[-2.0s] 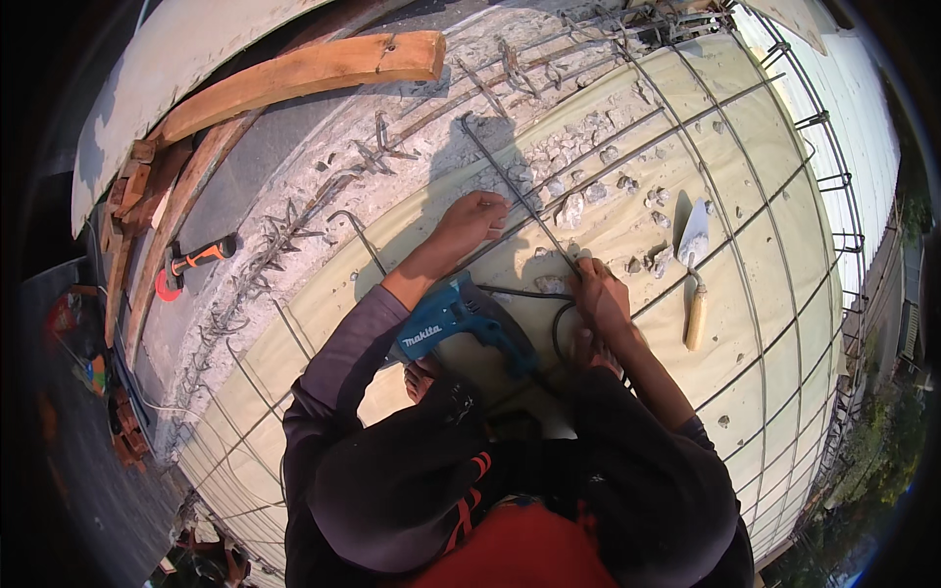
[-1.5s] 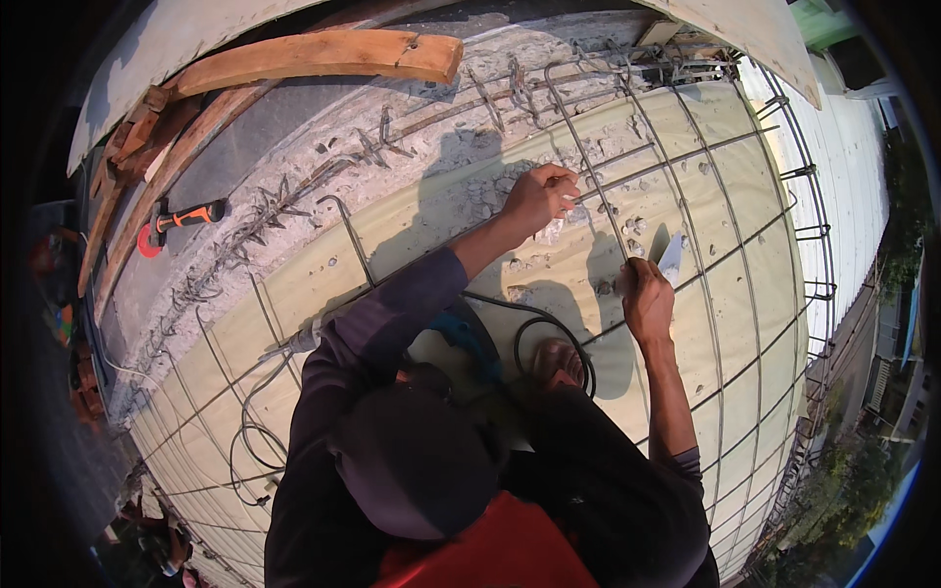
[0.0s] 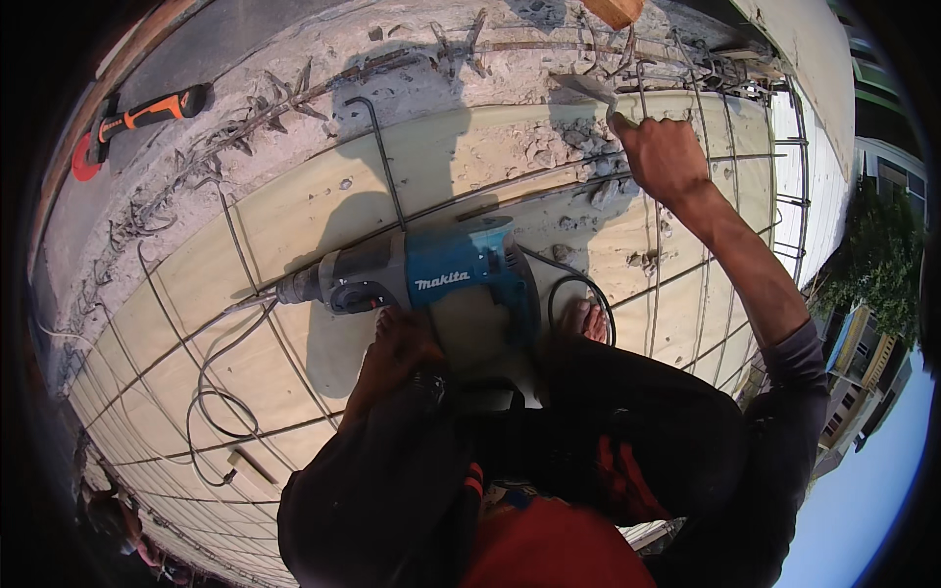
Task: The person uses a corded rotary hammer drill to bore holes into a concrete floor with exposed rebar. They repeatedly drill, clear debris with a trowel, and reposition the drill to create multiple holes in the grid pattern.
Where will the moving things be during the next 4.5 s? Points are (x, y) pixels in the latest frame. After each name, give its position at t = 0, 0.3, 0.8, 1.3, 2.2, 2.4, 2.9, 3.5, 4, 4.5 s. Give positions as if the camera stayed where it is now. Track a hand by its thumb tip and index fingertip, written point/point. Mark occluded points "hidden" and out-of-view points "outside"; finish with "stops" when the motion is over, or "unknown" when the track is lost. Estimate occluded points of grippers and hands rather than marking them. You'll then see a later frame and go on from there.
teal Makita rotary hammer drill: (426, 270) (427, 274) (423, 273) (410, 278) (426, 277) (420, 277) (425, 279) (423, 280) (410, 274) (382, 264)
wooden-handled trowel: (603, 100) (611, 97) (629, 96) (643, 101) (606, 97) (587, 97) (610, 105) (617, 106) (660, 217) (632, 319)
left hand: (419, 351)/(413, 338) (424, 352)/(421, 340) (416, 350)/(415, 337) (415, 352)/(413, 340) (417, 351)/(417, 338) (416, 348)/(417, 338) (414, 351)/(418, 341) (410, 345)/(412, 331) (368, 281)/(402, 284) (420, 286)/(361, 243)
right hand: (639, 140)/(625, 124) (654, 137)/(648, 128) (659, 135)/(635, 115) (671, 150)/(660, 137) (600, 143)/(599, 138) (617, 132)/(617, 134) (641, 150)/(637, 138) (654, 143)/(634, 122) (680, 286)/(690, 254) (555, 322)/(573, 285)

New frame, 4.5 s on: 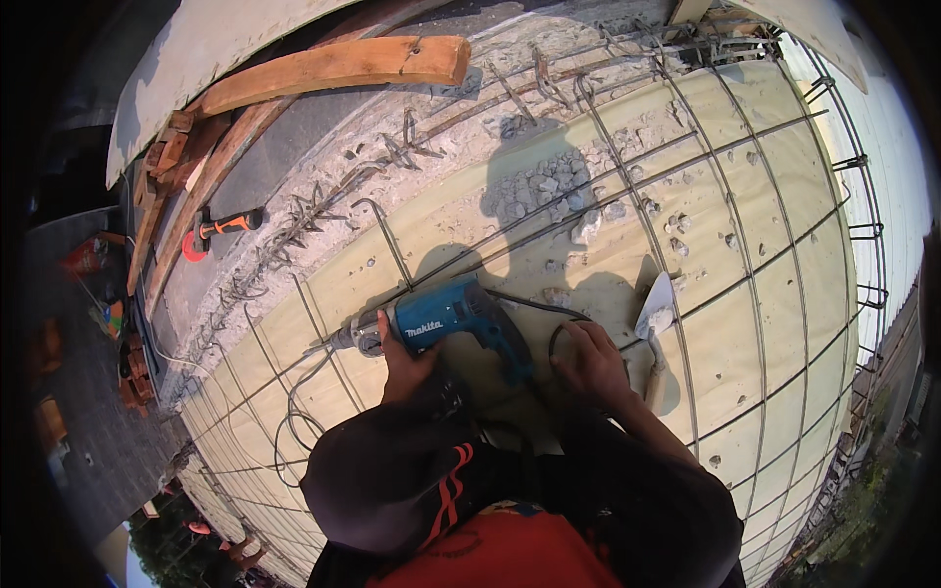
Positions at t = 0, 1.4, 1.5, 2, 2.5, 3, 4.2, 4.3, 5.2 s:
teal Makita rotary hammer drill: (423, 319) (712, 286) (692, 274) (592, 243) (601, 255) (574, 203) (589, 278) (590, 285) (558, 265)
left hand: (439, 334)/(394, 303) (628, 193)/(688, 194) (599, 193)/(671, 193) (508, 170)/(570, 169) (520, 170)/(573, 177) (499, 133)/(562, 139) (517, 197)/(573, 199) (518, 200)/(575, 202) (491, 174)/(527, 178)
right hand: (558, 362)/(571, 323) (747, 464)/(754, 392) (730, 469)/(736, 406) (608, 461)/(639, 378) (616, 451)/(652, 397) (599, 449)/(659, 374) (580, 462)/(597, 403) (581, 461)/(597, 404) (524, 446)/(565, 398)

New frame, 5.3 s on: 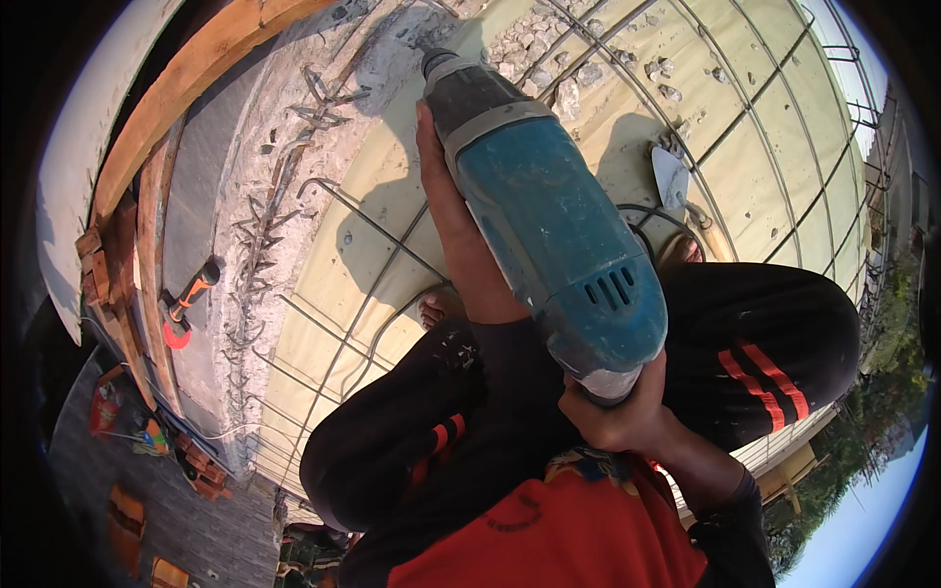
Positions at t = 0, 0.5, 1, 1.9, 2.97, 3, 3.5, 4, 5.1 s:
teal Makita rotary hammer drill: (526, 191) (462, 244) (607, 224) (579, 220) (525, 278) (525, 284) (468, 275) (438, 276) (539, 286)
left hand: (406, 102)/(453, 88) (400, 158)/(465, 117) (457, 147)/(507, 107) (431, 138)/(455, 107) (406, 176)/(473, 158) (406, 175)/(475, 158) (380, 177)/(450, 167) (363, 190)/(458, 177) (439, 177)/(477, 157)
right hand: (567, 387)/(576, 335) (536, 353)/(528, 297) (659, 415)/(655, 396) (621, 388)/(625, 364) (518, 447)/(525, 406) (512, 445)/(520, 405) (462, 420)/(469, 402) (459, 389)/(466, 362) (540, 431)/(550, 373)

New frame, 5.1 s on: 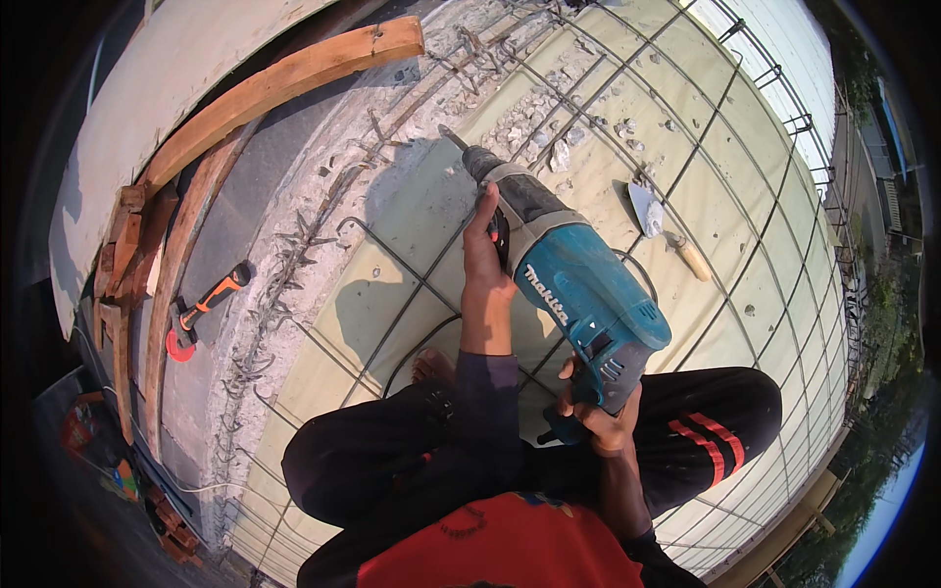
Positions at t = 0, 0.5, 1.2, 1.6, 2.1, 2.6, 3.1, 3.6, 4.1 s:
teal Makita rotary hammer drill: (566, 268) (523, 221) (423, 257) (428, 273) (403, 265) (587, 191) (629, 216) (607, 230) (609, 225)
left hand: (488, 186)/(510, 183) (441, 157)/(469, 152) (390, 188)/(461, 179) (393, 198)/(463, 192) (397, 211)/(465, 200) (498, 140)/(530, 137) (547, 162)/(564, 158) (546, 169)/(556, 170) (552, 167)/(555, 170)
right hand: (579, 413)/(581, 356) (544, 375)/(543, 352) (440, 426)/(451, 378) (425, 426)/(436, 372) (402, 408)/(419, 365) (639, 349)/(625, 288) (684, 344)/(667, 294) (641, 325)/(630, 294) (647, 300)/(628, 281)

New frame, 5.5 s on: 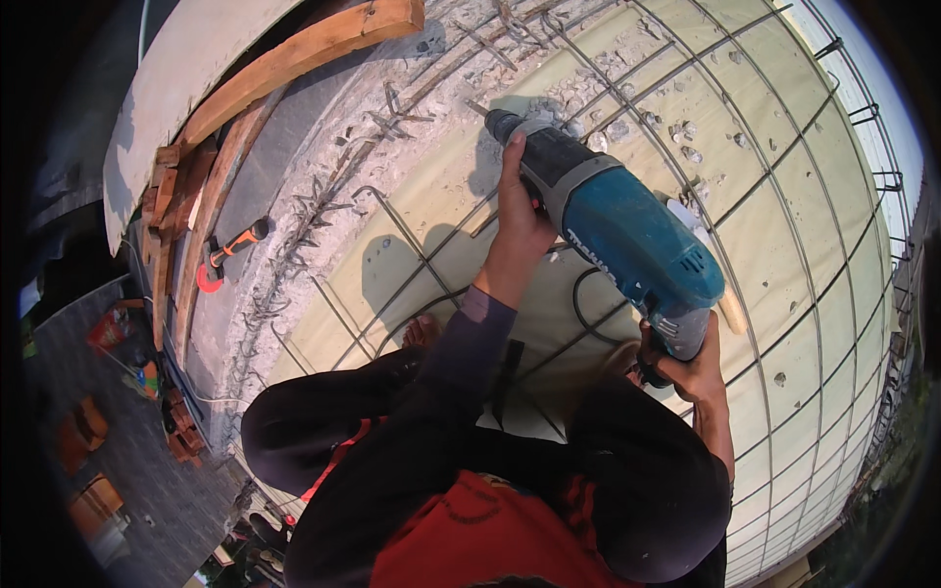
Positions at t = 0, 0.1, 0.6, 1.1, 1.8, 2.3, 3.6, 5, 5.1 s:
teal Makita rotary hammer drill: (610, 213) (612, 208) (539, 265) (446, 269) (522, 264) (530, 281) (542, 273) (441, 279) (438, 280)
left hand: (516, 134)/(553, 134) (516, 131)/(552, 132) (469, 165)/(515, 170) (400, 181)/(480, 170) (459, 177)/(526, 173) (470, 182)/(513, 183) (497, 166)/(524, 175) (418, 181)/(478, 196) (415, 182)/(476, 196)
right hand: (655, 349)/(659, 318) (659, 352)/(658, 310) (565, 411)/(568, 366) (487, 410)/(490, 378) (541, 419)/(550, 371) (523, 399)/(525, 392) (520, 392)/(526, 365) (430, 388)/(448, 342) (429, 383)/(447, 345)

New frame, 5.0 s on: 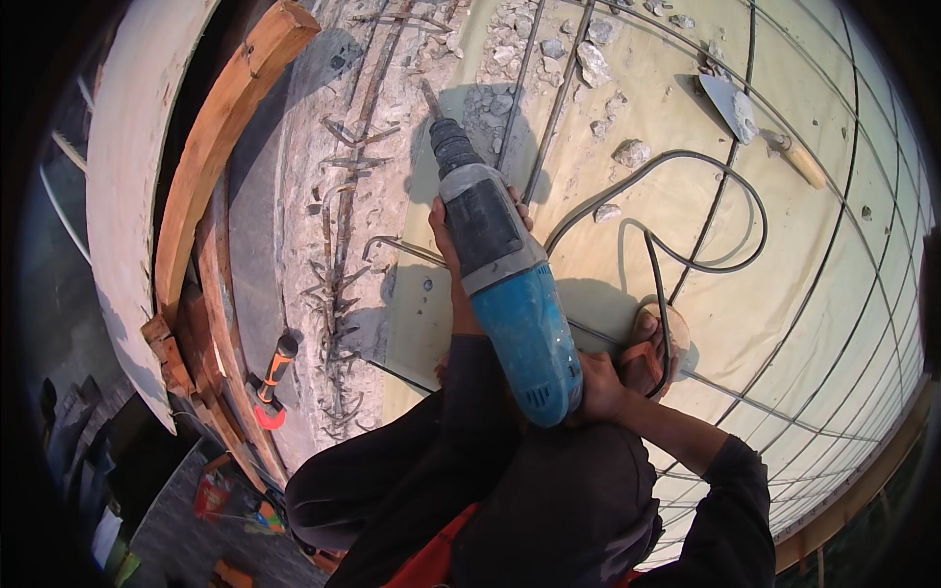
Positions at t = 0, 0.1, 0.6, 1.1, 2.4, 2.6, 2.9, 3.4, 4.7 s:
teal Makita rotary hammer drill: (509, 291) (506, 293) (542, 272) (545, 252) (664, 229) (660, 234) (636, 261) (595, 288) (658, 181)
left hand: (422, 199)/(497, 178) (420, 201)/(496, 179) (451, 176)/(514, 164) (422, 172)/(499, 148) (566, 152)/(563, 148) (570, 154)/(566, 150) (547, 176)/(545, 166) (529, 203)/(525, 188) (484, 118)/(540, 89)
right hand: (554, 408)/(551, 353) (551, 404)/(551, 357) (581, 404)/(585, 343) (604, 386)/(597, 342) (717, 364)/(699, 318) (713, 364)/(697, 323) (677, 393)/(667, 349) (610, 400)/(606, 362) (757, 390)/(746, 337)

